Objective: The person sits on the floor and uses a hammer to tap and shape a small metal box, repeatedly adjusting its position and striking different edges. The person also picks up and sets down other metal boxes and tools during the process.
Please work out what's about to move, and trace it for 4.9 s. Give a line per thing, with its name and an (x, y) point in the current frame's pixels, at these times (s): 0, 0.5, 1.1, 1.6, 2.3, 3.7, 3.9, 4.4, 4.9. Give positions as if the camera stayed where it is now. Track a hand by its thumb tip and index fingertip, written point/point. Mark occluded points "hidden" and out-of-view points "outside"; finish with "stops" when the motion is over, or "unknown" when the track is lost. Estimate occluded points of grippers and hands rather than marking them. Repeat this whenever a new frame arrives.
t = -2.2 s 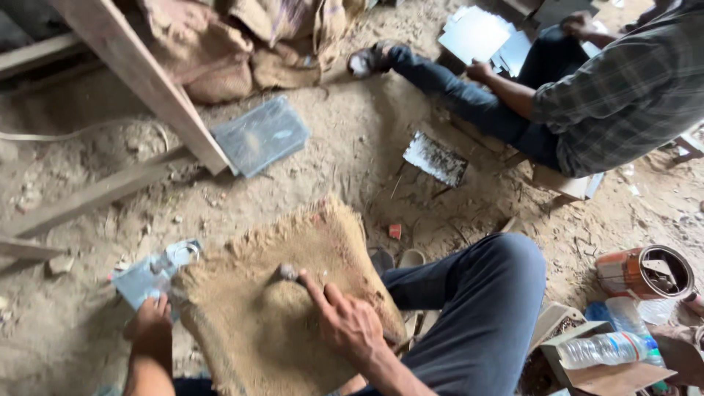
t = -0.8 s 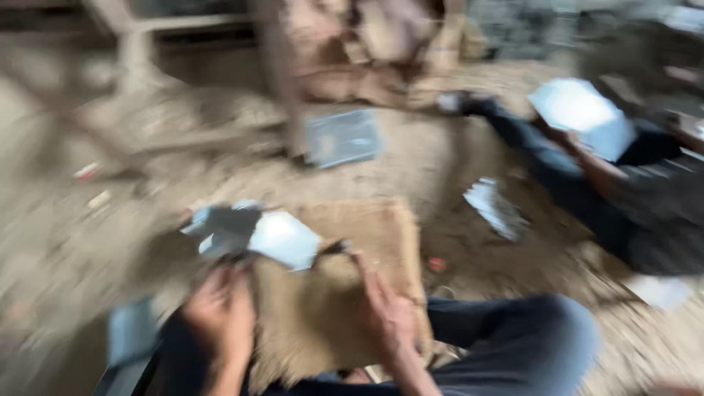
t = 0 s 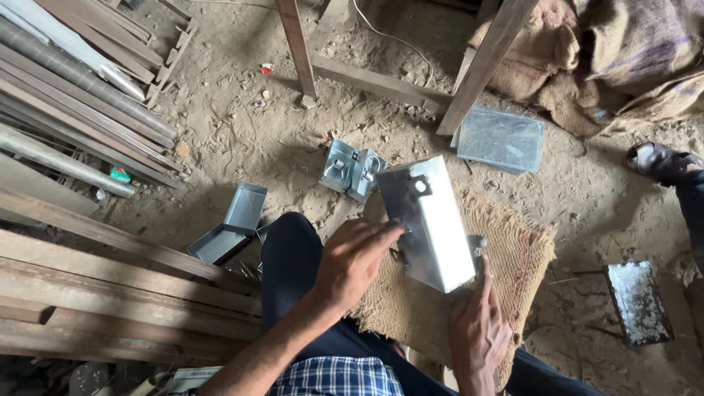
galvanized metal box with tabs and ring handle: (427, 223) (404, 248) (400, 245) (384, 255) (344, 228) (348, 234) (337, 223) (350, 225) (354, 226)
small ball-peen hammer: (477, 262) (473, 257) (473, 256) (471, 255) (476, 257) (476, 258) (476, 257) (476, 257) (464, 253)
left hand: (390, 233)/(399, 223) (399, 251)/(415, 239) (411, 291)/(364, 220) (370, 255)/(367, 234) (331, 215)/(333, 214) (341, 232)/(348, 214) (326, 218)/(337, 208) (341, 217)/(333, 210) (345, 216)/(354, 215)
right hand: (474, 292)/(490, 258) (469, 282)/(486, 252) (473, 283)/(485, 250) (475, 287)/(484, 250) (477, 281)/(487, 252) (476, 283)/(485, 254) (476, 284)/(487, 253) (478, 284)/(489, 253) (464, 275)/(469, 244)

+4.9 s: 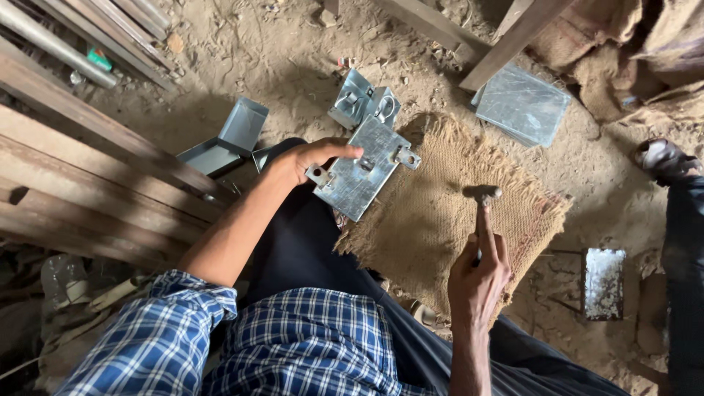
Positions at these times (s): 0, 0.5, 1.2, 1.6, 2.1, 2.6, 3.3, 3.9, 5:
galvanized metal box with tabs and ring handle: (363, 167) (365, 172) (364, 171) (364, 169) (368, 167) (361, 169) (363, 167) (359, 159) (417, 164)
small ball-peen hammer: (482, 215) (424, 178) (463, 165) (434, 163) (434, 172) (440, 194) (472, 202) (475, 204) (527, 234)
left hand: (358, 154)/(362, 156) (362, 161)/(365, 154) (361, 159)/(368, 155) (360, 152)/(363, 151) (365, 158)/(358, 147) (357, 153)/(362, 155) (354, 154)/(360, 153) (353, 147)/(331, 134) (386, 155)/(387, 148)
right hand: (476, 236)/(490, 206) (435, 197)/(432, 179) (454, 190)/(463, 161) (440, 193)/(440, 162) (432, 206)/(434, 182) (439, 226)/(446, 204) (473, 231)/(479, 206) (471, 236)/(484, 201) (502, 275)/(540, 237)

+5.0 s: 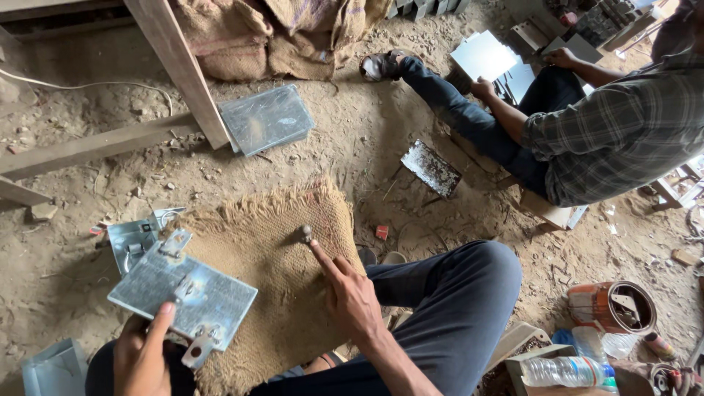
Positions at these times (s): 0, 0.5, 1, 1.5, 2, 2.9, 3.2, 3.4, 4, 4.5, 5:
galvanized metal box with tabs and ring handle: (184, 295) (179, 304) (179, 302) (176, 298) (160, 321) (142, 321) (141, 303) (158, 302) (167, 311) (177, 305) (173, 309)
small ball-peen hammer: (311, 243) (311, 242) (309, 239) (305, 237) (303, 234) (312, 235) (315, 238) (314, 237) (291, 260) (207, 280) (204, 256)
left hand: (165, 305)/(166, 293) (146, 307)/(159, 302) (109, 269)/(81, 249) (168, 260)/(151, 243) (138, 296)/(132, 285) (76, 365)/(78, 352) (110, 347)/(121, 339) (148, 345)/(156, 343) (167, 352)/(162, 338) stops
right hand: (332, 282)/(317, 238) (334, 285)/(320, 236) (333, 286)/(318, 237) (331, 278)/(312, 235) (329, 278)/(311, 233) (333, 267)/(313, 233) (335, 266)/(316, 232) (336, 267)/(318, 232) (303, 280)/(292, 255) (238, 291)/(214, 275) (233, 277)/(217, 256)

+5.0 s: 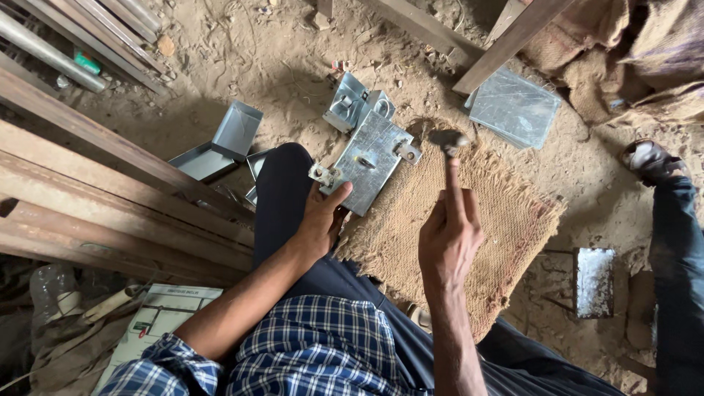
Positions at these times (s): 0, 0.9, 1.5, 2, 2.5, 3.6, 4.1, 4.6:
galvanized metal box with tabs and ring handle: (367, 163) (369, 163) (366, 163) (366, 159) (362, 120) (451, 188) (462, 210) (469, 231)
small ball-peen hammer: (451, 160) (503, 158) (487, 156) (493, 234) (521, 264) (520, 262) (517, 259) (519, 268)
left hand: (349, 185)/(338, 172) (351, 185)/(342, 169) (348, 185)/(337, 171) (344, 183)/(337, 172) (338, 143)/(317, 108) (420, 228)/(418, 183) (426, 243)/(443, 227) (435, 251)/(456, 257)
right hand: (450, 194)/(458, 169) (485, 191)/(501, 165) (468, 182)/(477, 154) (485, 256)/(504, 226) (510, 287)/(535, 258) (508, 279)/(532, 255) stops

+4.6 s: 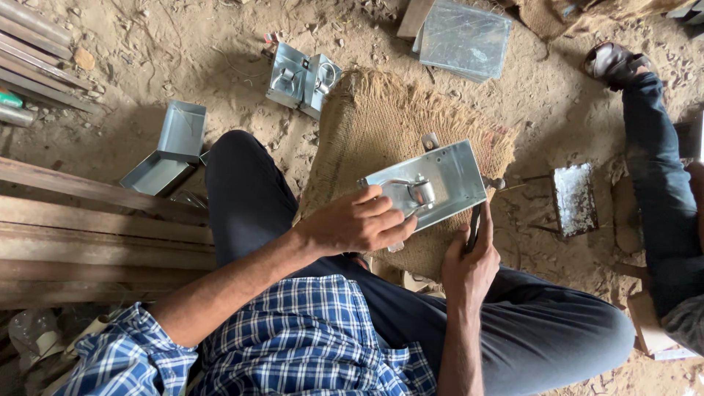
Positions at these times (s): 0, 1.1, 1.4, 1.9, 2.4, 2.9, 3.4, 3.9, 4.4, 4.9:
galvanized metal box with tabs and ring handle: (424, 189) (397, 196) (400, 198) (412, 198) (418, 204) (418, 202) (420, 201) (409, 205) (408, 200) (403, 201)
small ball-peen hammer: (476, 217) (476, 209) (480, 216) (511, 244) (440, 231) (445, 230) (440, 245) (501, 264) (452, 253) (452, 255)
left hand: (392, 217)/(412, 218) (367, 244)/(352, 166) (373, 242)/(347, 162) (388, 246)/(370, 166) (384, 257)/(370, 172) (384, 253)/(369, 172) (384, 253)/(370, 172) (378, 246)/(352, 176) (373, 192)/(392, 175) (386, 180)/(385, 188)
right hand: (464, 226)/(487, 197) (466, 227)/(482, 201) (458, 240)/(480, 227) (495, 282)/(526, 254) (452, 282)/(459, 252) (452, 283)/(464, 252) (445, 287)/(458, 257) (486, 300)/(510, 278) (458, 281)/(460, 249) (454, 282)/(457, 250)

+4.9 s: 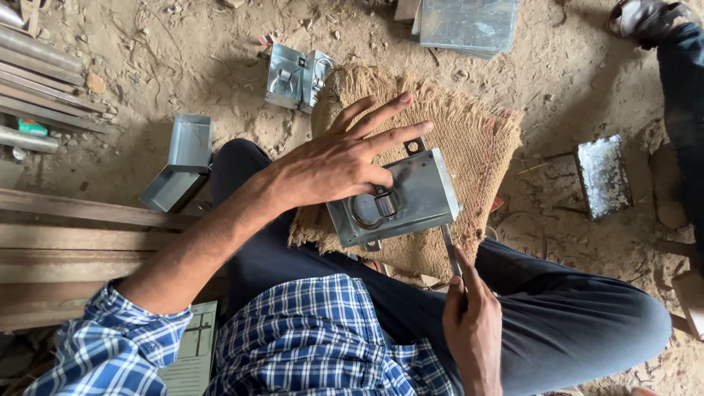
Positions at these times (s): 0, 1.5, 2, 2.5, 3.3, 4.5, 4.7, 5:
galvanized metal box with tabs and ring handle: (394, 200) (394, 195) (383, 161) (352, 148) (414, 181) (424, 199) (428, 194) (416, 167)
small ball-peen hammer: (451, 251) (508, 236) (575, 261) (560, 264) (542, 266) (550, 279) stops
left hand: (374, 180)/(374, 189) (371, 182)/(383, 180) (363, 177)/(381, 159) (335, 161)/(340, 147) (414, 228)/(404, 140) (430, 234)/(417, 155) (433, 227)/(420, 150) (413, 203)/(410, 132)
right hand: (455, 279)/(456, 245) (465, 278)/(474, 234) (472, 270)/(487, 231) (461, 271)/(476, 233) (450, 274)/(471, 242) outside outside outside

